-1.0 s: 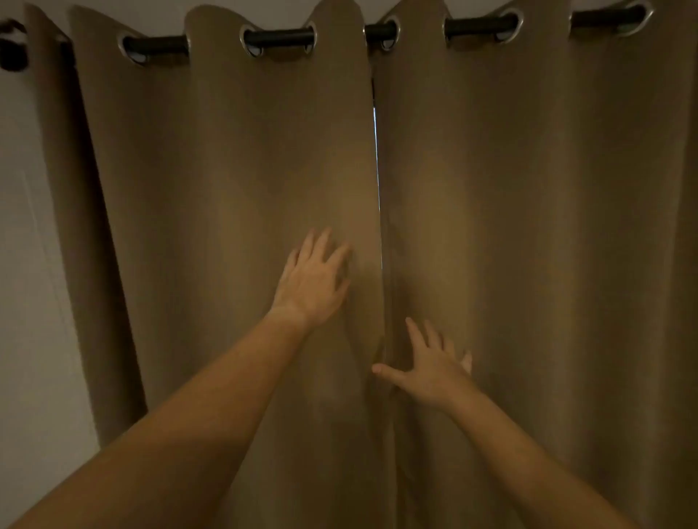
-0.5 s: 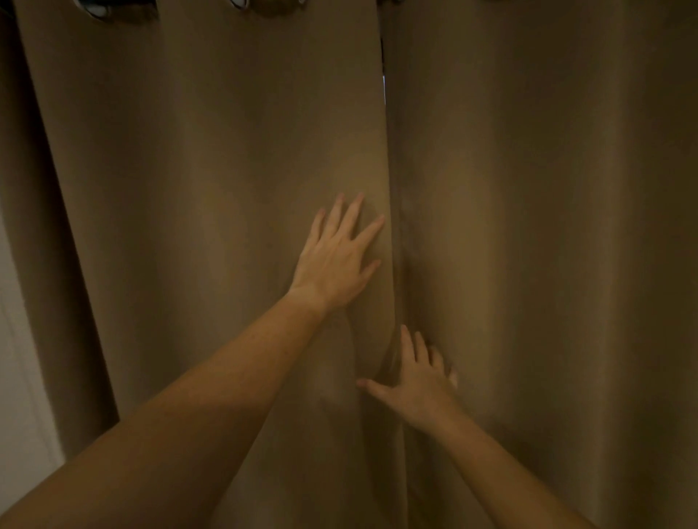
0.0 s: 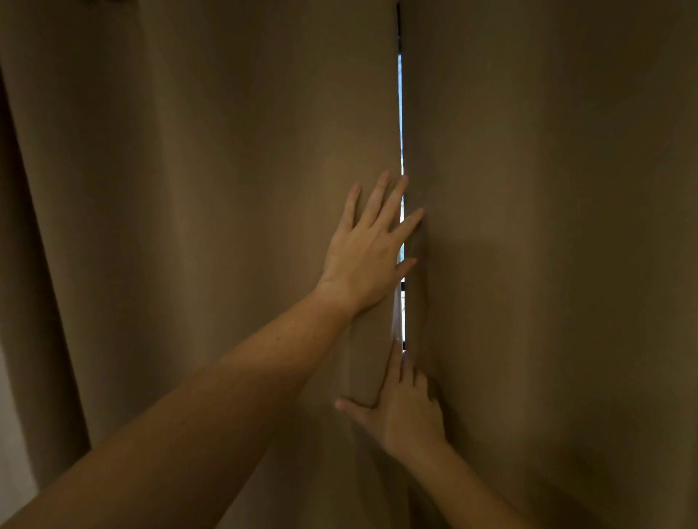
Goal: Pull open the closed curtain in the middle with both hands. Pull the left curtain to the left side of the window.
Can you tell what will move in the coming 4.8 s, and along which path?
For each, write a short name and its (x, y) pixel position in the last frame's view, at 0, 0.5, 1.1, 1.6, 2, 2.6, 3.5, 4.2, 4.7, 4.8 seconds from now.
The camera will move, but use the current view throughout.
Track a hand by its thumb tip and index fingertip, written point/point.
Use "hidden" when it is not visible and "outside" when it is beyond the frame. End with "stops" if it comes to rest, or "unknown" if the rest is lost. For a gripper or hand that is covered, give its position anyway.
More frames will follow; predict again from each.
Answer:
brown grommet curtain panel: (213, 262) (211, 257) (152, 255) (121, 265) (90, 270) (54, 273) (60, 282) (100, 293) (109, 286) (109, 286)
left hand: (413, 254)/(419, 204) (351, 251)/(353, 200) (244, 246)/(246, 203) (172, 245)/(174, 204) (116, 254)/(116, 211) (56, 259)/(58, 217) (63, 268)/(62, 224) (163, 268)/(159, 227) (270, 256)/(264, 212) (291, 254)/(285, 211)
right hand: (336, 398)/(402, 338) (288, 391)/(350, 330) (175, 387)/(251, 324) (100, 393)/(180, 323) (35, 405)/(122, 329) outside/(62, 329) outside/(73, 337) (120, 414)/(178, 341) (232, 400)/(274, 329) (248, 399)/(289, 329)

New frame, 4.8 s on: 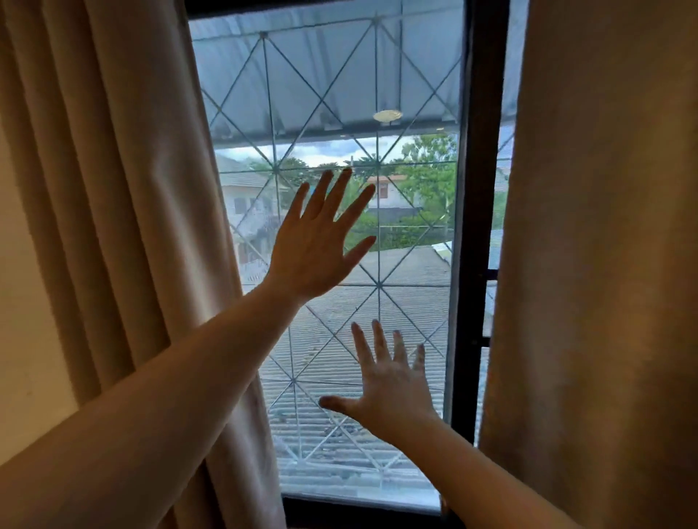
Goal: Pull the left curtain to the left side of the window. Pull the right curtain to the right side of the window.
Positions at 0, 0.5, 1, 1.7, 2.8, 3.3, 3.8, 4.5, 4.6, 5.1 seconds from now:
brown grommet curtain panel: (602, 267) (602, 267) outside outside outside outside outside outside outside outside
left hand: (376, 230)/(370, 177) (549, 208)/(533, 141) (654, 195)/(642, 129) outside outside outside outside outside outside outside
right hand: (321, 396)/(360, 318) (437, 393)/(467, 311) (512, 372)/(543, 309) (576, 357)/(611, 302) outside outside outside outside outside outside

